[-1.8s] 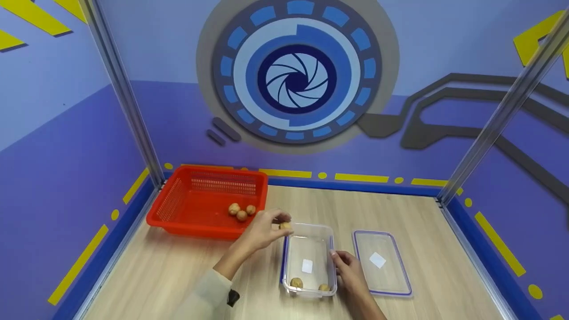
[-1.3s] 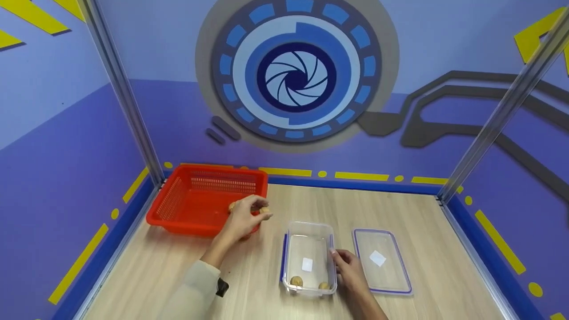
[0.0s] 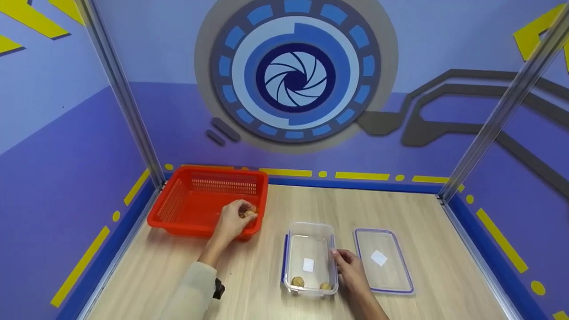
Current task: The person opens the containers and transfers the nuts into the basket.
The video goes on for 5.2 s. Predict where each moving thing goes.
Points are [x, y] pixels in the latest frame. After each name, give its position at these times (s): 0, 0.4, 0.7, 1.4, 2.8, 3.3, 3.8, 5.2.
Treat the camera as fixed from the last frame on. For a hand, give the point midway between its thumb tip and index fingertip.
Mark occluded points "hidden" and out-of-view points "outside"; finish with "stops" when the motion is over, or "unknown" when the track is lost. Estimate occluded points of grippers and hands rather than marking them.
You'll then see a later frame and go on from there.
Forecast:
small pale walnut: [325, 286] [325, 286] [325, 286] [325, 286] [325, 286] [326, 285] [326, 286] [287, 228]
left hand: [258, 214] [257, 214] [258, 214] [294, 216] [329, 278] [327, 285] [325, 289] [292, 233]

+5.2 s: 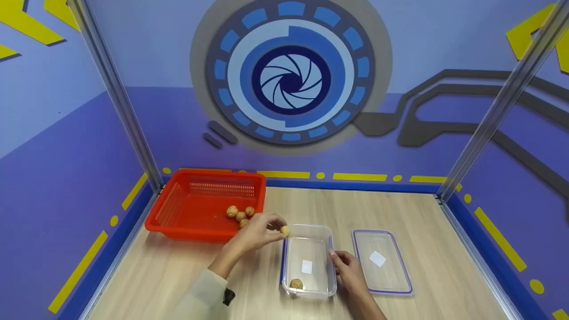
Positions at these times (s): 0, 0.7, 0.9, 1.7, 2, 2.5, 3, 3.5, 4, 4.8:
small pale walnut: [284, 230] [257, 211] [249, 208] [241, 213] [240, 213] [240, 214] [246, 223] stops
left hand: [290, 235] [261, 215] [253, 212] [245, 217] [244, 217] [244, 217] [245, 216] [265, 216] [294, 241] [308, 273]

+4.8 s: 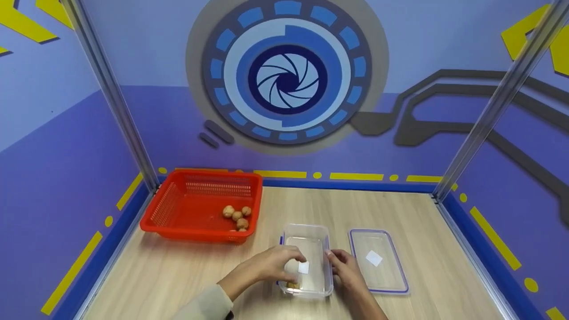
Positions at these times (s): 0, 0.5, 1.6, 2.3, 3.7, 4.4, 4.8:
large tan walnut: [292, 285] [293, 284] [299, 281] [286, 236] [240, 210] stops
left hand: [304, 273] [301, 282] [304, 285] [292, 240] [247, 211] stops

